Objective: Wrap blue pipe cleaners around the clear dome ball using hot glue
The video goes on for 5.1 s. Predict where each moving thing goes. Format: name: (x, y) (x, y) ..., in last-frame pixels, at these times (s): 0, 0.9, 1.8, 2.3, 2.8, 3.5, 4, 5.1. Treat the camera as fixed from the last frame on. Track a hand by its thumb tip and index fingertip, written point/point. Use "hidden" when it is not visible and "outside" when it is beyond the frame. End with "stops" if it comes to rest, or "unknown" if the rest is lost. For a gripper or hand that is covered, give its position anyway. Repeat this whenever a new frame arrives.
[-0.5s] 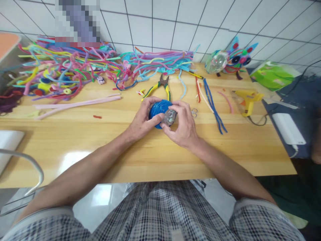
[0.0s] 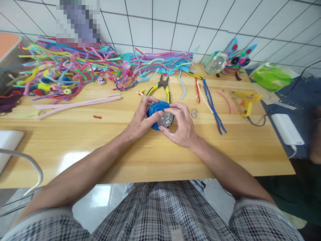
left hand: (162, 113)/(158, 103) (160, 112)/(159, 102) (163, 113)/(160, 101) (161, 113)/(159, 100) (162, 114)/(158, 101) (162, 112)/(162, 98) (160, 120)/(162, 97) (162, 121)/(167, 107)
right hand: (161, 125)/(163, 110) (161, 126)/(165, 109) (162, 126)/(165, 110) (162, 124)/(166, 108) (161, 124)/(166, 109) (163, 122)/(168, 107) (163, 122)/(169, 108) (164, 121)/(167, 104)

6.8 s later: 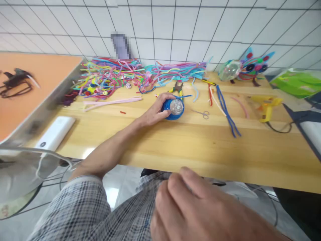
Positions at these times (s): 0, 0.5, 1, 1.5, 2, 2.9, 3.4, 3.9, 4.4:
yellow hot glue gun: (267, 104) (267, 104) (268, 103) (208, 110) (199, 104) stops
right hand: (150, 220)/(149, 220) (213, 140)/(217, 144) (253, 106)/(262, 108) (200, 117)/(208, 123) (195, 111)/(202, 115) (193, 112)/(203, 115) (193, 112)/(201, 115) (193, 113)/(199, 116) (192, 112)/(197, 115)

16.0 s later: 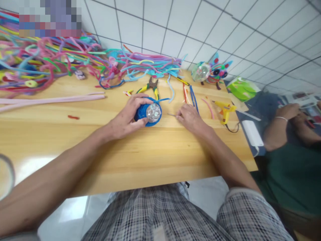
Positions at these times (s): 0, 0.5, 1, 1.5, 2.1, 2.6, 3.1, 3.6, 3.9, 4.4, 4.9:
small metal scissors: (175, 116) (169, 113) (150, 110) (150, 110) (151, 110) (152, 110) (152, 109) (150, 112) (150, 113) (151, 111) (167, 99)
right hand: (177, 115)/(176, 117) (175, 115)/(174, 115) (158, 112)/(156, 114) (158, 111)/(156, 114) (161, 112)/(158, 116) (160, 112)/(158, 116) (160, 112)/(158, 114) (158, 114)/(154, 116) (158, 115)/(155, 118) (159, 114)/(155, 116) (171, 101)/(169, 101)

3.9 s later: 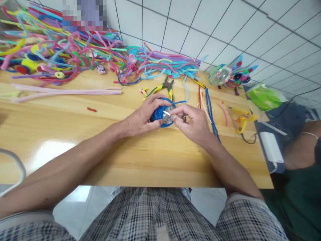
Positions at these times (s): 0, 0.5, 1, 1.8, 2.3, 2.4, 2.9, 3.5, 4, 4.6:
small metal scissors: (172, 115) (172, 113) (191, 103) hidden hidden hidden hidden hidden hidden hidden
left hand: (166, 123)/(172, 108) (166, 123)/(172, 108) (165, 122)/(171, 106) (164, 121)/(171, 106) (163, 121)/(171, 106) (164, 121)/(171, 106) (165, 120)/(167, 102) stops
right hand: (173, 116)/(170, 119) (174, 115)/(171, 117) (189, 104)/(187, 103) (176, 106)/(168, 104) (178, 107)/(167, 107) (179, 108)/(167, 107) (163, 122)/(166, 101) stops

